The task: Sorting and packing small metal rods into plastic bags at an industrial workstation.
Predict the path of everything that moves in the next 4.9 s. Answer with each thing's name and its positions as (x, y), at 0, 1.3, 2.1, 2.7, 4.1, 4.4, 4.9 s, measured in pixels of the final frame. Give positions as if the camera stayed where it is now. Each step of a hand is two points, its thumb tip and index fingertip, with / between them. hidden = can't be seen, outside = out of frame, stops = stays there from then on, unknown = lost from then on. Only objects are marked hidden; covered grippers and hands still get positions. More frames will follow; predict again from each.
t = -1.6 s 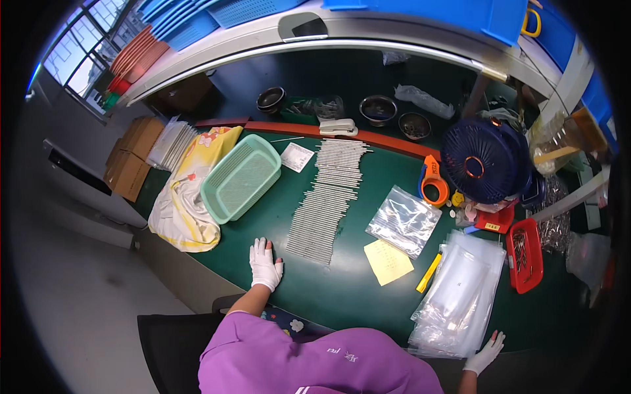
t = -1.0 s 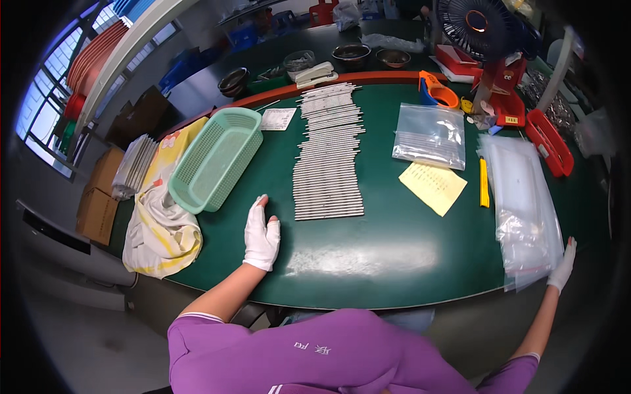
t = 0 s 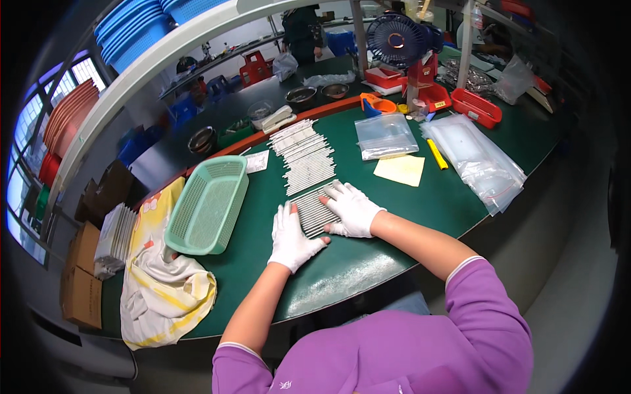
batch of thin metal rods: (317, 210) (336, 226) stops
handful of thin metal rods: hidden (321, 206) (321, 202) (346, 158) (312, 199) (309, 195) (329, 183)
left hand: (326, 239)/(291, 203) (285, 219)/(285, 201) (294, 214)/(292, 211) (295, 215)/(295, 213) (299, 214)/(294, 214) (299, 215)/(294, 215) (294, 213)/(293, 215)
right hand: (325, 227)/(323, 195) (348, 194)/(345, 192) (349, 188)/(347, 185) (351, 144)/(353, 143) (315, 201)/(311, 194) (316, 194)/(310, 191) (334, 182)/(333, 180)

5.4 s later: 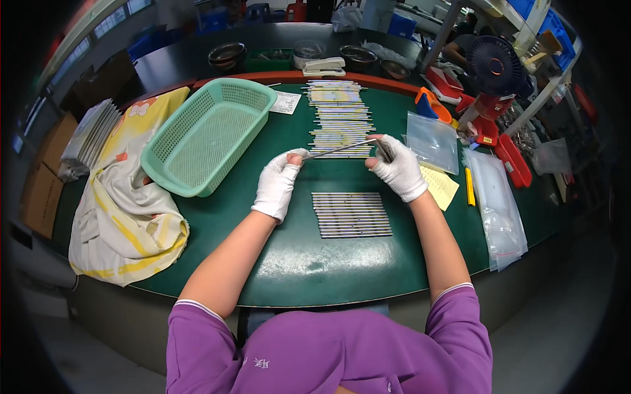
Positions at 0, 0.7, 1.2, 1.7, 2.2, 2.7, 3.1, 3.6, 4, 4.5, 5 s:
handful of thin metal rods: (383, 150) (404, 150) (370, 162) (376, 161) (335, 172) (396, 150) (400, 144) (401, 141) (402, 140) (397, 153) (407, 150)
left hand: (301, 156)/(304, 153) (318, 196)/(314, 192) (318, 176)/(313, 176) (304, 192)/(303, 186) (312, 189)/(305, 183) (308, 186)/(303, 181) (319, 198)/(313, 183) (323, 182)/(316, 174) (323, 173)/(321, 168) (340, 201)/(339, 190) (341, 201)/(339, 198)
right hand: (364, 161)/(369, 140) (392, 136)/(392, 145) (351, 175)/(345, 158) (373, 168)/(376, 164) (337, 183)/(336, 175) (387, 155)/(392, 146) (392, 136)/(390, 137) (391, 135)/(391, 134) (387, 137)/(389, 132) (389, 135)/(390, 136) (399, 131)/(399, 134)

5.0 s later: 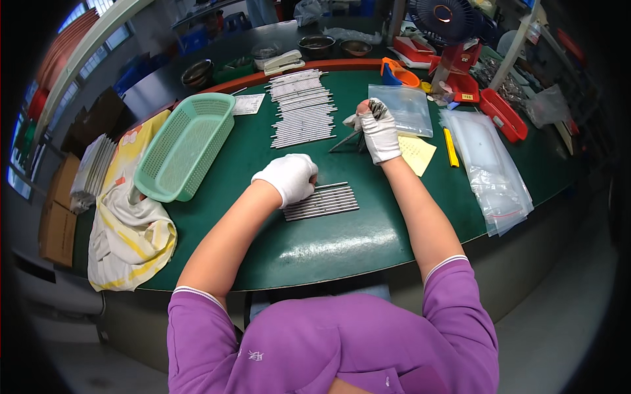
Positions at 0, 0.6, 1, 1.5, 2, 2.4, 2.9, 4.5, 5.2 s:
batch of thin metal rods: (321, 202) (321, 202) (321, 202) (321, 202) (321, 202) (321, 202) (321, 202) (306, 168) (318, 170)
handful of thin metal rods: (367, 122) (346, 123) (359, 119) (366, 117) (335, 139) (311, 146) (320, 163) hidden hidden
left hand: (309, 185)/(308, 183) (332, 145)/(328, 138) (314, 197)/(311, 165) (310, 198)/(315, 174) (308, 181)/(313, 167) (307, 179)/(267, 132) (313, 178)/(303, 150) (317, 175)/(302, 149) (316, 182)/(299, 152)
right hand: (354, 106)/(356, 109) (325, 133)/(327, 124) (341, 118)/(348, 117) (343, 116)/(353, 115) (327, 148)/(329, 135) (303, 158)/(303, 142) (338, 153)/(332, 142) (322, 186)/(321, 178) (379, 173)/(380, 164)

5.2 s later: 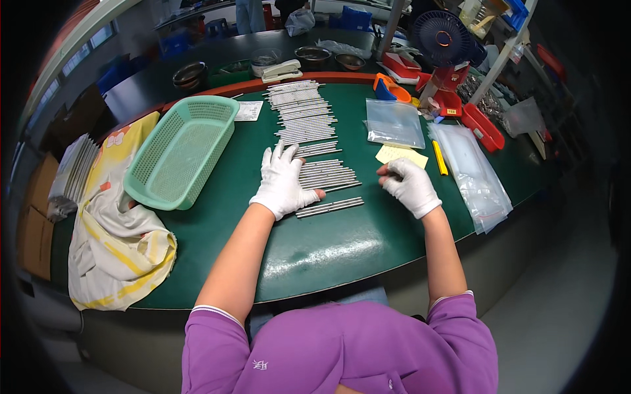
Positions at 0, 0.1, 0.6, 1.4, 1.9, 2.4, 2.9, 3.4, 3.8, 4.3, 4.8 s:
batch of thin metal rods: (323, 179) (322, 180) (326, 180) (326, 179) (329, 183) (325, 193) (332, 195) stops
small bunch of metal rods: (317, 149) (317, 149) (317, 149) (317, 149) (317, 149) (317, 149) (306, 152) (306, 152) (307, 149) (302, 151) (303, 164)
left hand: (319, 192)/(300, 161) (318, 193)/(299, 163) (316, 193)/(299, 164) (316, 185)/(299, 165) (310, 183)/(303, 172) (327, 219)/(314, 177) (335, 224)/(323, 184) (339, 222)/(322, 183) (333, 211)/(309, 174) (331, 213)/(313, 176) unknown
right hand: (380, 182)/(380, 174) (375, 199)/(374, 187) (370, 211)/(368, 195) (393, 199)/(396, 193) (316, 226)/(321, 221) (333, 217)/(337, 177) (335, 155)/(333, 149) (334, 163)/(335, 157) (342, 149)/(340, 143) (327, 153)/(326, 146) (329, 167)/(327, 161)

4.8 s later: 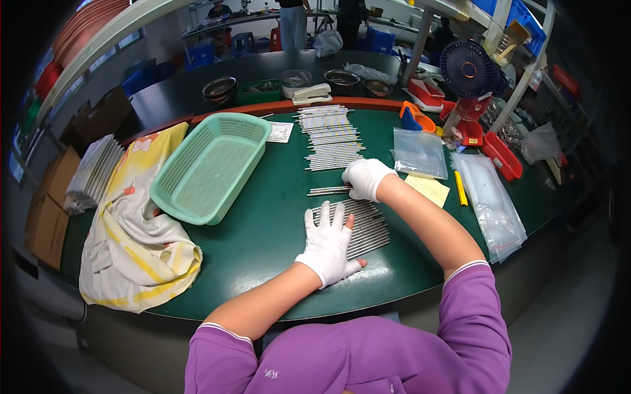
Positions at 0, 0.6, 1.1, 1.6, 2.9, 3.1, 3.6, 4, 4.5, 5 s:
batch of thin metal rods: (357, 224) (358, 227) (359, 236) (356, 234) (347, 224) (347, 224) (345, 226) (345, 227) (345, 226) (348, 239)
small bunch of metal rods: (332, 190) (373, 170) (344, 184) (313, 199) hidden hidden hidden hidden hidden hidden
right hand: (355, 193)/(353, 186) (384, 165)/(380, 165) (309, 192)/(304, 189) (334, 197)/(329, 190) (387, 191)/(364, 182) (393, 187)/(367, 180) (375, 168)/(349, 164) (395, 185)/(362, 180) (399, 167)/(375, 164) (416, 161)/(393, 162)

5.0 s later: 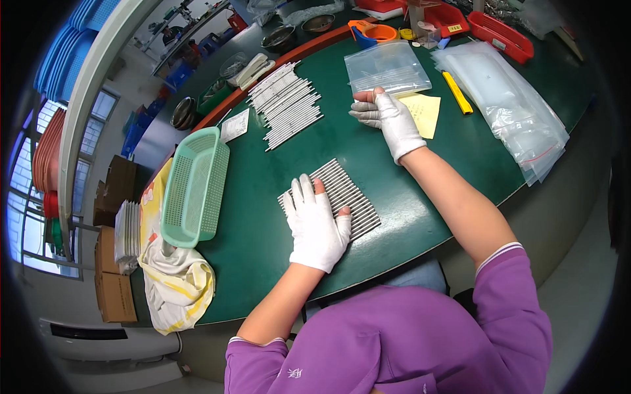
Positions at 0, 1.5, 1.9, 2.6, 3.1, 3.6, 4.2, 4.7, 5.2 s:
batch of thin metal rods: (335, 205) (328, 194) (335, 203) (337, 214) (328, 200) (322, 188) (328, 193) (338, 202) (324, 205)
left hand: (342, 208)/(313, 181) (316, 177)/(296, 153) (331, 202)/(309, 173) (331, 234)/(308, 197) (314, 196)/(292, 170) (296, 167)/(279, 147) (308, 181)/(288, 159) (323, 211)/(304, 184) (243, 190)/(243, 177)

